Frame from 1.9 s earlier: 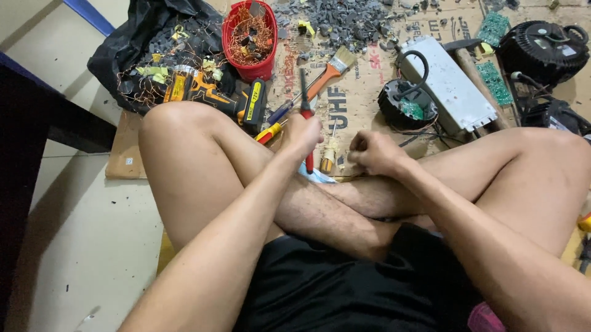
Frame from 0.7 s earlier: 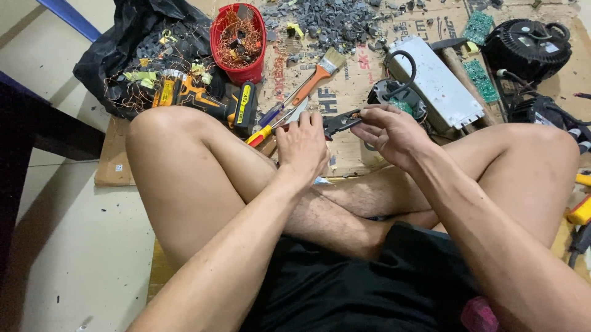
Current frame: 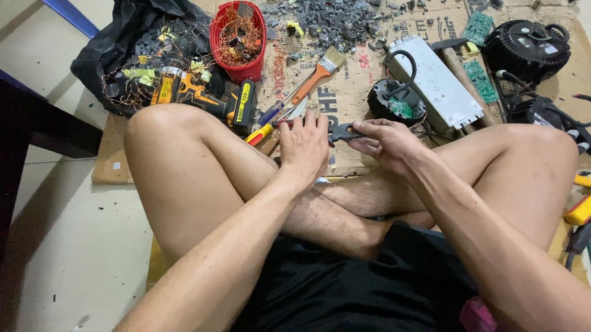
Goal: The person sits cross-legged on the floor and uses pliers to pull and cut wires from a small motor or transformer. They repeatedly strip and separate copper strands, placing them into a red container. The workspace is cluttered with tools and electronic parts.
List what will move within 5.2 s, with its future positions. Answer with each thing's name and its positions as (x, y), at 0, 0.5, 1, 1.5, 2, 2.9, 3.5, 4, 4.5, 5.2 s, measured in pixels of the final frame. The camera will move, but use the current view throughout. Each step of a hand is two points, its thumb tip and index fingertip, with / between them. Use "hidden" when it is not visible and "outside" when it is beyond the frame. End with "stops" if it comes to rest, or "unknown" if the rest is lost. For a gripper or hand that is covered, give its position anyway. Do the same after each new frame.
red-handled pliers: (331, 134) (323, 118) (335, 113) (334, 110) (335, 122) (339, 136) (308, 108) (285, 127) stops
small copper-wound coil: (354, 130) (343, 91) (336, 81) (335, 73) (353, 93) (363, 129) (362, 131) (343, 147) (352, 143) (340, 144)
left hand: (316, 135)/(318, 127) (322, 130)/(312, 125) (340, 134)/(337, 141) (339, 122)/(334, 131) (338, 139)/(331, 140) (337, 156)/(330, 158) (316, 131)/(302, 125) (339, 150)/(342, 144) (330, 134)/(333, 132) (330, 141)/(334, 137)
right hand: (356, 122)/(363, 123) (349, 143)/(347, 127) (309, 173)/(329, 139) (312, 163)/(327, 138) (350, 134)/(349, 121) (361, 128)/(359, 130) (367, 128)/(369, 131) (344, 147)/(344, 150) (355, 136)/(353, 141) (346, 140)/(344, 142)

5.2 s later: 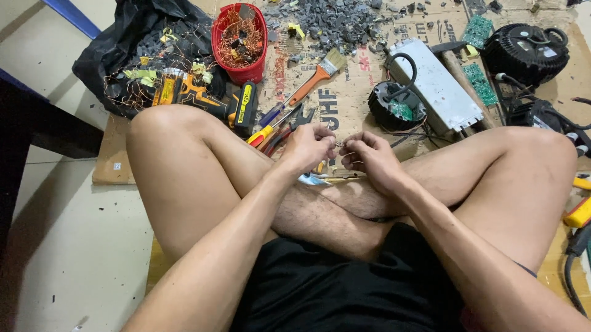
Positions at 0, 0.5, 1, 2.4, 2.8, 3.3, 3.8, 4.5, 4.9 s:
small copper-wound coil: (341, 145) (351, 135) (337, 148) (338, 143) (349, 139) (341, 145) (346, 142) (334, 132) (330, 132)
left hand: (331, 142)/(335, 138) (331, 143)/(336, 140) (334, 146)/(332, 140) (311, 128)/(306, 124) (317, 135)/(330, 99) (338, 148)/(341, 147) (339, 141)/(344, 139) (334, 133)/(336, 132) (331, 136)/(333, 138)
right hand: (348, 141)/(345, 143) (355, 127)/(358, 131) (343, 149)/(342, 149) (337, 154)/(338, 148) (343, 149)/(344, 148) (347, 150)/(345, 142) (351, 144)/(362, 146) (359, 146)/(359, 148) (347, 139)/(346, 151)

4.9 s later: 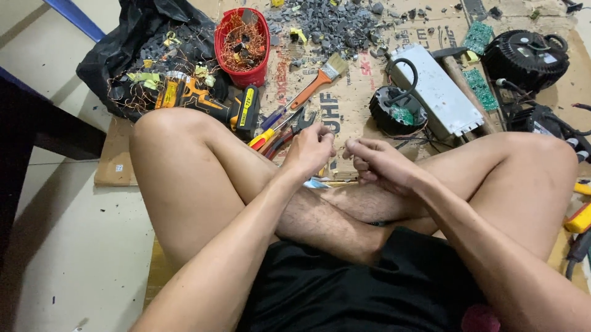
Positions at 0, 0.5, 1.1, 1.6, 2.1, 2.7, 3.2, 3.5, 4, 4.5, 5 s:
small copper-wound coil: (331, 135) (343, 145) (339, 143) (340, 139) (342, 140) (342, 144) (336, 142) (320, 123) (322, 121) (338, 145) (335, 134)
left hand: (332, 139)/(335, 140) (340, 152)/(343, 147) (337, 150)/(341, 141) (331, 142)/(338, 136) (337, 146)/(342, 143) (342, 151)/(345, 149) (338, 147)/(342, 145) (319, 123)/(320, 121) (316, 115)/(317, 114) (337, 152)/(341, 150) (329, 136)/(332, 134)
right hand: (349, 141)/(348, 154) (350, 145)/(354, 152) (389, 115)/(384, 135) (344, 142)/(342, 130) (352, 139)/(351, 147) (363, 135)/(369, 140) (373, 122)/(377, 130) (364, 133)/(370, 146) (364, 130)/(364, 142) (397, 117)/(399, 132) (340, 132)/(344, 138)

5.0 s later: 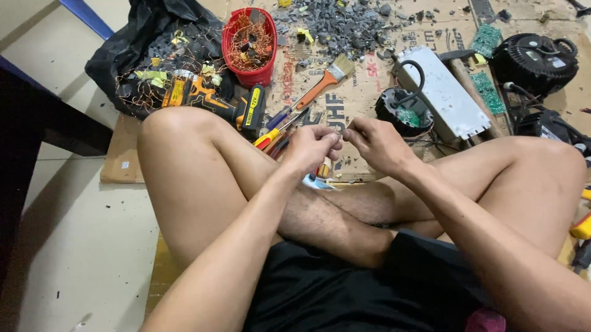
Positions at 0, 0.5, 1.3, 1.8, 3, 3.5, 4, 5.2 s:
small copper-wound coil: (341, 136) (337, 138) (349, 144) (331, 132) hidden hidden hidden (343, 144)
left hand: (335, 138)/(338, 135) (331, 134)/(334, 134) (343, 150)/(346, 143) (323, 125)/(325, 123) (365, 158)/(369, 159) (279, 72)/(280, 72) (245, 45)/(235, 46) (343, 142)/(342, 138)
right hand: (346, 134)/(351, 140) (343, 142)/(343, 154) (353, 146)/(362, 150) (358, 164)/(358, 163) (393, 145)/(395, 145) (381, 150)/(385, 149) (387, 146)/(386, 143) (382, 139)/(404, 128)

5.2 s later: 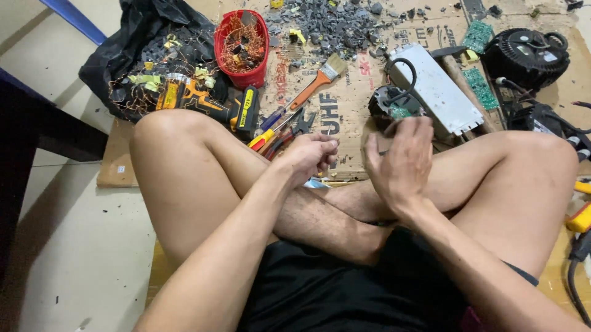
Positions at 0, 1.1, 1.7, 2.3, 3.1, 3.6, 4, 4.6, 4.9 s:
small copper-wound coil: (335, 144) (343, 149) (343, 154) (346, 150) (330, 133) (332, 135) (333, 145) (331, 136) (338, 146)
left hand: (335, 142)/(334, 138) (341, 150)/(338, 148) (339, 157)/(341, 155) (346, 154)/(344, 148) (333, 135)/(329, 127) (335, 134)/(330, 126) (331, 149)/(332, 143) (334, 143)/(330, 136) (338, 151)/(338, 144)
right hand: (373, 138)/(394, 126) (351, 155)/(354, 158) (347, 159)/(351, 168) (352, 148)/(361, 149) (352, 142)/(363, 149) (360, 144)/(367, 158) (348, 154)/(343, 150) (344, 145)/(341, 147) (358, 120)/(358, 136)

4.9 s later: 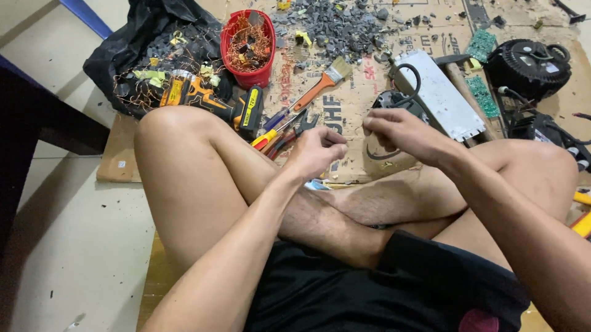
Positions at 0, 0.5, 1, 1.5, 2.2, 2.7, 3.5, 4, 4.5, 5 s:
small copper-wound coil: (345, 146) (335, 139) (340, 141) (338, 146) (339, 140) (341, 138) (341, 137) (341, 140) (347, 138) (343, 140)
thin copper wire strand: hidden hidden hidden (433, 182) (419, 210) (410, 206) (437, 180) (442, 188) (415, 202) (411, 211)
left hand: (345, 152)/(345, 144) (334, 143)/(334, 135) (341, 143)/(338, 138) (338, 146)/(332, 139) (339, 141)/(336, 134) (343, 138)/(338, 136) (340, 133)/(334, 132) (338, 136)/(335, 133) (343, 138)/(342, 129) (344, 144)/(340, 141)
right hand: (367, 120)/(366, 137) (363, 133)/(369, 151) (359, 136)/(359, 120) (339, 154)/(336, 169) (360, 139)/(355, 152) (355, 141)/(353, 149) (348, 146)/(350, 151) (349, 143)/(346, 154) (357, 133)/(358, 145) (357, 140)/(367, 147)

